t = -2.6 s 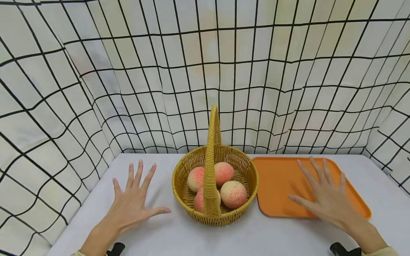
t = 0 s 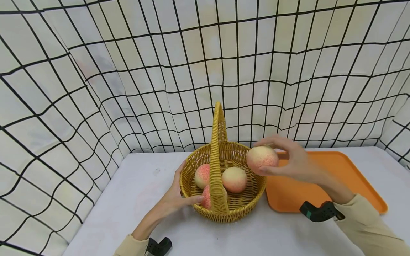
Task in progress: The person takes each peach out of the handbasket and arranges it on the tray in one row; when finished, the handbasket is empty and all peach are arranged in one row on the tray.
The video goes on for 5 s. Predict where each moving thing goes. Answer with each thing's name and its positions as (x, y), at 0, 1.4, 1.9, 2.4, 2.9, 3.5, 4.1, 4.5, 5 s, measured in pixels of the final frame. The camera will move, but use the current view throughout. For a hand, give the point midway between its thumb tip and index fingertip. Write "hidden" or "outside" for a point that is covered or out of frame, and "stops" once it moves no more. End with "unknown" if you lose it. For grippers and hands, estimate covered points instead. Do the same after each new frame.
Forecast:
pink and yellow peach: (262, 160) (280, 177) (278, 173) (277, 172) stops
right hand: (249, 160) (262, 178) (262, 174) (260, 172) (261, 171) (264, 165) (225, 170) (222, 179) (217, 179)

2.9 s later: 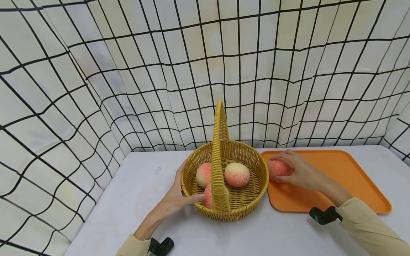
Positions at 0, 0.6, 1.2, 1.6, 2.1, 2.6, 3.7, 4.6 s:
pink and yellow peach: (237, 174) (237, 174) (237, 174) (235, 176) (233, 176) (237, 173) (308, 173) (305, 170)
right hand: (263, 170) (266, 164) (226, 169) (224, 178) (219, 178) (225, 175) (294, 172) (289, 168)

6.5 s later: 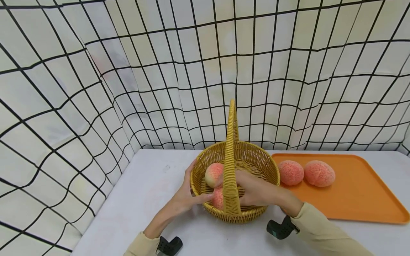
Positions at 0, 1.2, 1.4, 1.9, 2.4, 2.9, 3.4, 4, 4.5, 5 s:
pink and yellow peach: (224, 197) (291, 161) (324, 162) (362, 173) (355, 178) (355, 178) (355, 177) stops
right hand: (212, 195) (279, 161) (312, 160) (346, 169) (342, 173) (336, 175) (336, 172) (252, 156) (206, 170) (203, 174)

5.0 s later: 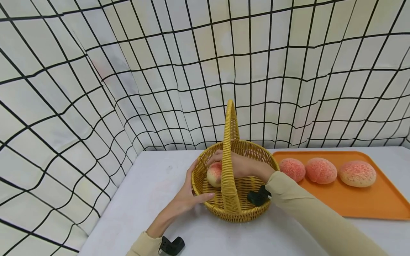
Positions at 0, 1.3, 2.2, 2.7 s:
pink and yellow peach: (217, 174) (253, 155) hidden hidden
right hand: (204, 174) (238, 159) unknown

